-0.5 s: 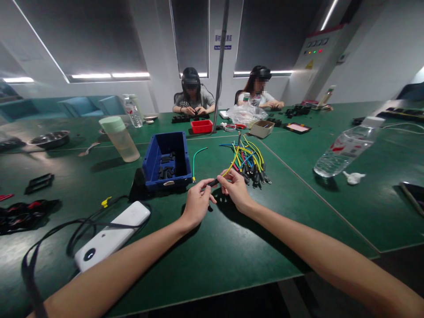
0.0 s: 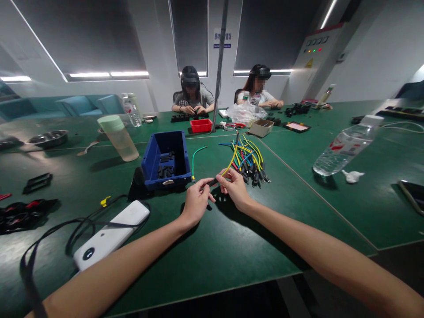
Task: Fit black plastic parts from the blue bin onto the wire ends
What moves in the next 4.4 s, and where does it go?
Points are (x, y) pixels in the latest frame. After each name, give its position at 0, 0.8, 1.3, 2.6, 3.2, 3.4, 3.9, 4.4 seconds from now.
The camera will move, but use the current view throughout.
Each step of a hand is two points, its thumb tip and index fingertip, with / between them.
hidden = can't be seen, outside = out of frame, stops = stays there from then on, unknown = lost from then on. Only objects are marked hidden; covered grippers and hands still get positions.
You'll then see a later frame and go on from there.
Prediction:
yellow wire: (234, 157) (234, 157) (231, 158) (231, 156) (234, 148) (239, 147) (250, 139) (251, 143)
black plastic sleeve: (213, 183) (213, 184) (210, 187) (213, 188) (220, 182) (225, 175) (237, 172) hidden
left hand: (211, 185)/(214, 181) (210, 186)/(214, 181) (216, 190)/(216, 184) (216, 189)/(218, 187) (216, 191)/(219, 185) (214, 182)/(211, 180) (194, 171)/(179, 170) (193, 175)/(179, 180)
right hand: (217, 177)/(221, 178) (217, 177)/(219, 179) (215, 179)/(218, 181) (213, 184)/(211, 177) (218, 177)/(216, 174) (223, 171)/(226, 175) (234, 161)/(235, 161) (241, 161)/(243, 162)

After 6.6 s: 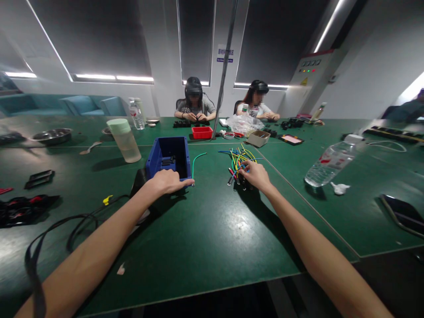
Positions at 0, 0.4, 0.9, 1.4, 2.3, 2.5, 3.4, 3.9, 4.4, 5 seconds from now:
green and yellow wire: (193, 161) (193, 161) (193, 161) (193, 161) (193, 161) (193, 161) (193, 161) (195, 160) (202, 160) (223, 158)
left hand: (196, 180)/(176, 185) (196, 181)/(176, 185) (189, 177)/(176, 177) (170, 168)/(176, 165) (233, 232)/(239, 232) (231, 233)/(240, 228) (233, 230)/(237, 232) (231, 228)/(236, 228) (227, 214)/(229, 211) (209, 188)/(208, 184)
right hand: (240, 171)/(242, 165) (242, 165)/(242, 163) (240, 166)/(239, 164) (226, 174)/(223, 173) (214, 181)/(213, 179) (210, 179)/(209, 177) (192, 177)/(201, 179) (196, 178)/(201, 178) (199, 178)/(204, 178) (213, 181)/(214, 186)

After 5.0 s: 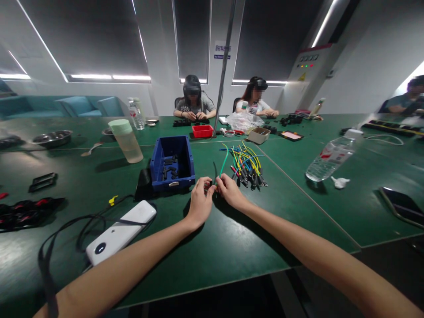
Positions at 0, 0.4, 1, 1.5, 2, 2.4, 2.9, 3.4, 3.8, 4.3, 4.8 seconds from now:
green and yellow wire: (226, 156) (234, 155) (251, 158) (253, 156) (251, 156) (249, 156) stops
right hand: (217, 179)/(218, 185) (219, 180)/(219, 181) (225, 175)/(226, 174) (225, 175)/(228, 174) (223, 176)/(226, 174) stops

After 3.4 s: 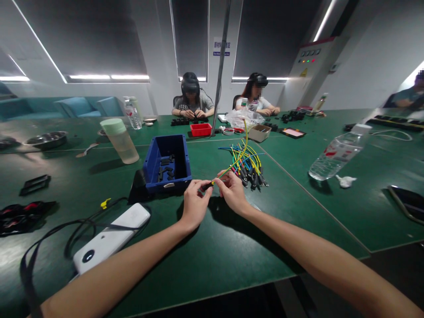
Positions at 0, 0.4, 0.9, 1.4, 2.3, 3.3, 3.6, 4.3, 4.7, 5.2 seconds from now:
green and yellow wire: (243, 153) (243, 152) (243, 155) (244, 154) (242, 156) (240, 157) (239, 157) (236, 157) (236, 157) (232, 160)

